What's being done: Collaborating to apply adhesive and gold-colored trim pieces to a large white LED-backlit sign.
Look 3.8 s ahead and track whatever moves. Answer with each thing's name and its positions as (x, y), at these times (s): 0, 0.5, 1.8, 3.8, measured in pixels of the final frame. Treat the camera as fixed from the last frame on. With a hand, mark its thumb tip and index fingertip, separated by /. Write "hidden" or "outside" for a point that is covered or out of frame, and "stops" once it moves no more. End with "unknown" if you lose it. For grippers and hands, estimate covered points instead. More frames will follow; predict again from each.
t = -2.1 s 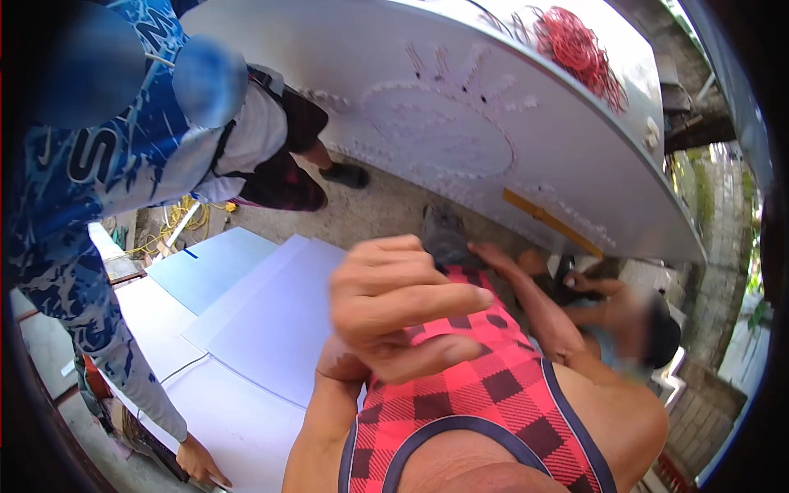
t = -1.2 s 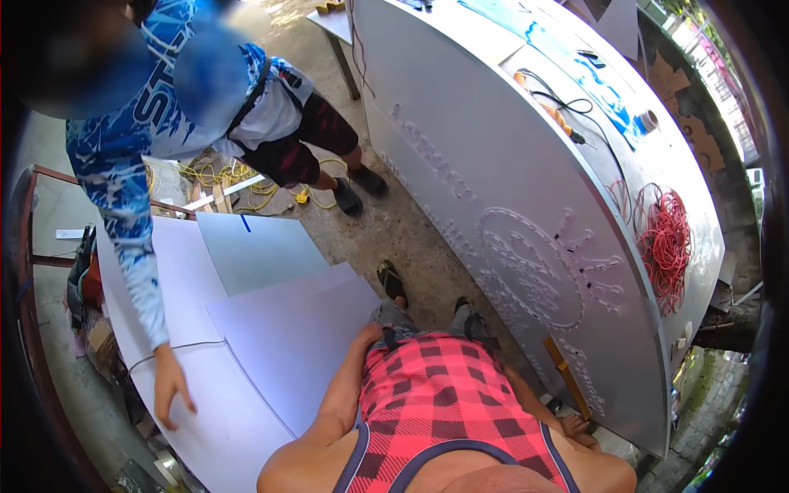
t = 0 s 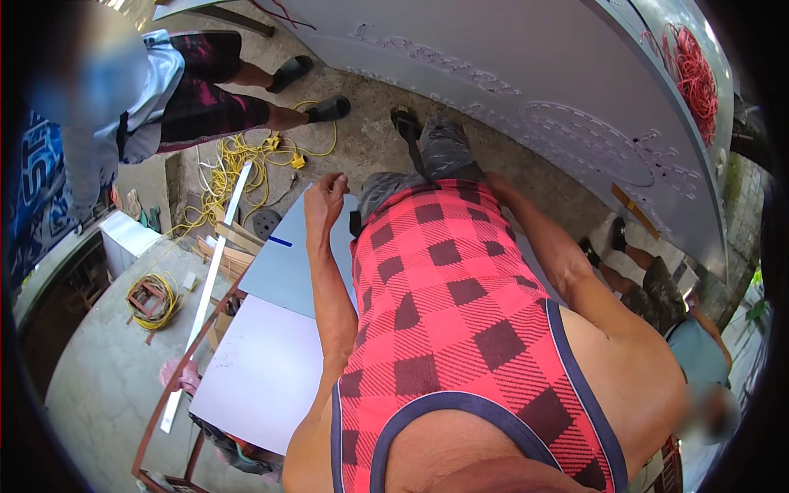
left hand: (342, 176)/(340, 176) (356, 104)/(356, 105) (318, 411)/(325, 393) (268, 227)/(290, 215)
right hand: (476, 176)/(475, 183) (471, 190)/(465, 193) (452, 201)/(448, 202) (384, 210)/(376, 205)

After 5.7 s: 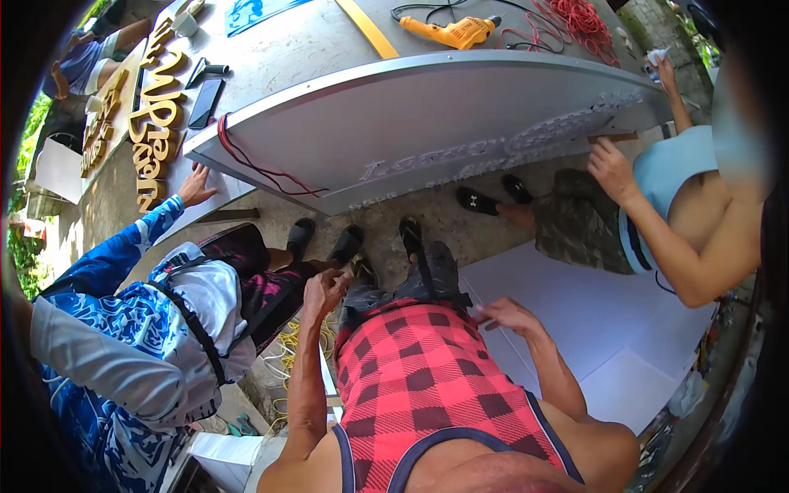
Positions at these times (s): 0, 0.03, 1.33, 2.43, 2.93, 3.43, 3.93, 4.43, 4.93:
long gold trim strip with diamond and white wire: (366, 26) (366, 26) (366, 26) (366, 26) (362, 43) (386, 29) outside (360, 88) (286, 292)
left hand: (350, 275)/(345, 275) (348, 282)/(342, 281) (318, 282)/(317, 268) (356, 348)/(352, 348) (356, 334)/(352, 334) (356, 324)/(351, 323) (340, 313)/(330, 310) (245, 276)/(240, 236) (298, 346)/(313, 278)
right hand: (480, 307)/(474, 316) (475, 308)/(471, 316) (442, 287)/(442, 293) (354, 57)/(383, 54) (377, 80)/(394, 74) (392, 43)/(401, 41) (376, 6)/(385, 11) (260, 143)/(281, 116) (392, 339)/(388, 311)

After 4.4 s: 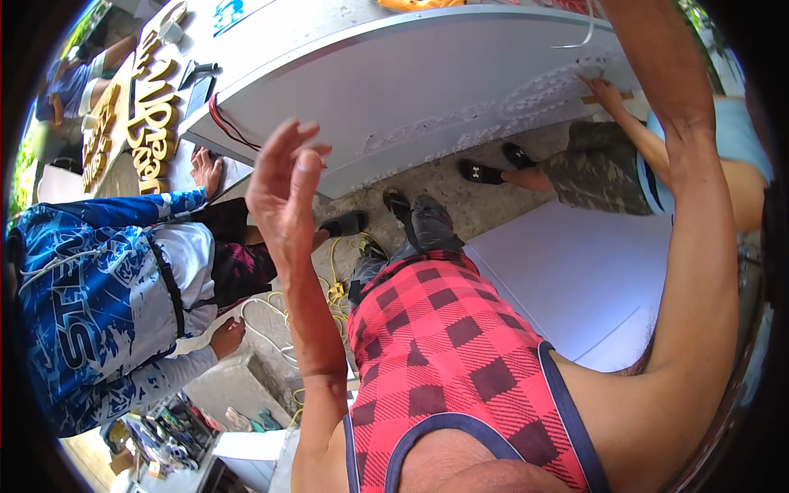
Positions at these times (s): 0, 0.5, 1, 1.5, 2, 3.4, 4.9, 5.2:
long gold trim strip with diamond and white wire: (417, 17) (360, 162) (398, 206) (406, 197) (395, 201) (383, 220) (377, 196) (391, 165)
left hand: (305, 151)/(298, 123) (376, 196)/(391, 136) (422, 197)/(429, 192) (423, 178)/(434, 185) (406, 181)/(417, 187) (378, 195)/(394, 201) (416, 191)/(420, 193) (455, 177)/(457, 173)
right hand: outside (465, 218)/(463, 181) (460, 240)/(464, 218) (468, 233)/(469, 193) (542, 192)/(537, 184) (541, 202)/(525, 199) (523, 182)/(517, 176) (503, 190)/(497, 178)

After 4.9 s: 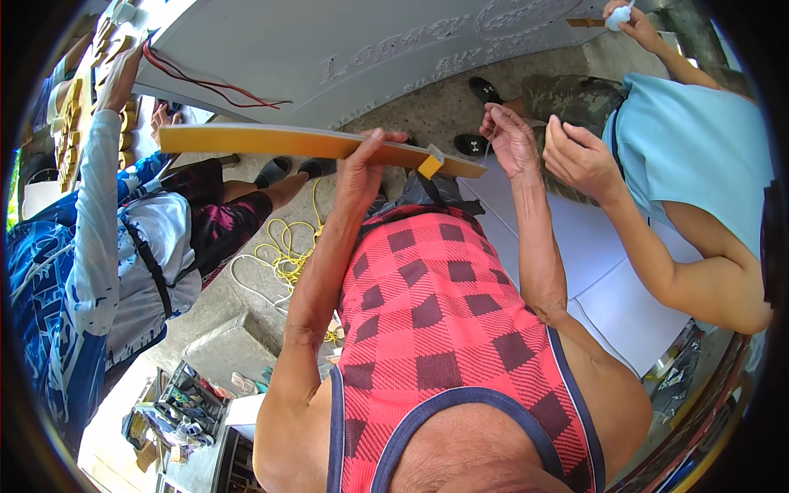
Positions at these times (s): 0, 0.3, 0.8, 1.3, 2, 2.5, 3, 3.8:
long gold trim strip with diamond and white wire: (339, 145) (348, 111) (344, 131) (335, 153) (324, 163) (320, 165) (314, 167) (309, 167)
left hand: (378, 134)/(384, 136) (418, 115)/(420, 111) (381, 120)/(387, 118) (358, 140)/(361, 138) (342, 149)/(346, 148) (340, 150)/(343, 149) (334, 150)/(338, 149) (329, 151)/(333, 149)
right hand: (497, 113)/(491, 106) (475, 122)/(468, 110) (493, 107)/(489, 103) (499, 114)/(496, 110) (515, 137)/(517, 135) (516, 146)/(515, 142) (532, 144)/(533, 145) (520, 155)/(519, 157)

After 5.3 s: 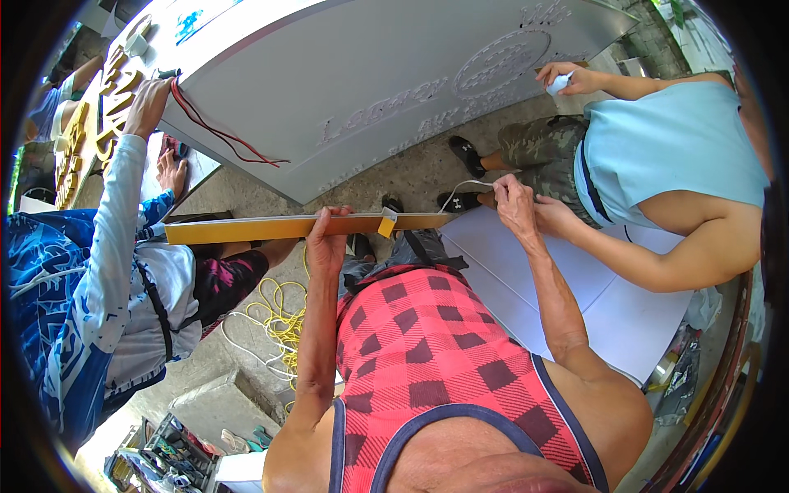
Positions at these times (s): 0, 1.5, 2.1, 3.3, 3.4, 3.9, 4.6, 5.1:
long gold trim strip with diamond and white wire: (311, 227) (307, 228) (311, 229) (326, 242) (328, 242) (334, 239) (346, 218) (355, 203)
left hand: (325, 212)/(327, 211) (321, 212)/(328, 212) (323, 215)/(329, 214) (320, 229)/(329, 229) (321, 230)/(329, 230) (325, 226)/(334, 226) (331, 206)/(341, 206) (347, 194)/(358, 193)
right hand: (498, 184)/(502, 187) (485, 183)/(482, 187) (484, 188)/(481, 191) (488, 187)/(486, 189) (488, 186)/(487, 187) (485, 173)/(479, 173) (462, 143)/(458, 141) (451, 139)/(450, 134)

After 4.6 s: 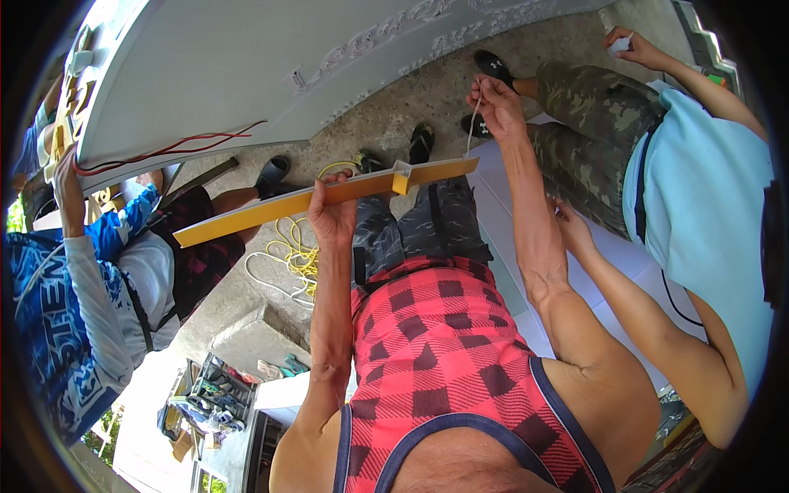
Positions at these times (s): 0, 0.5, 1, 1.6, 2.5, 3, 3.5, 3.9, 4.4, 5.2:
long gold trim strip with diamond and white wire: (335, 194) (350, 164) (361, 130) (367, 105) (374, 101) (375, 100) (374, 98) (369, 101) (372, 99) (366, 86)
left hand: (314, 183)/(327, 181) (337, 157)/(351, 153) (349, 130)/(361, 126) (341, 119)/(351, 114) (348, 116)/(357, 112) (349, 113)/(359, 110) (346, 107)/(357, 104) unknown
right hand: (485, 82)/(480, 78) (471, 70)/(470, 63) (463, 38)/(464, 36) (451, 20)/(454, 17) (445, 17)/(449, 16) (442, 13)/(446, 12) (442, 16)/(445, 13) (450, 16)/(450, 9) (446, 18)/(454, 13) (447, 19)/(454, 20)

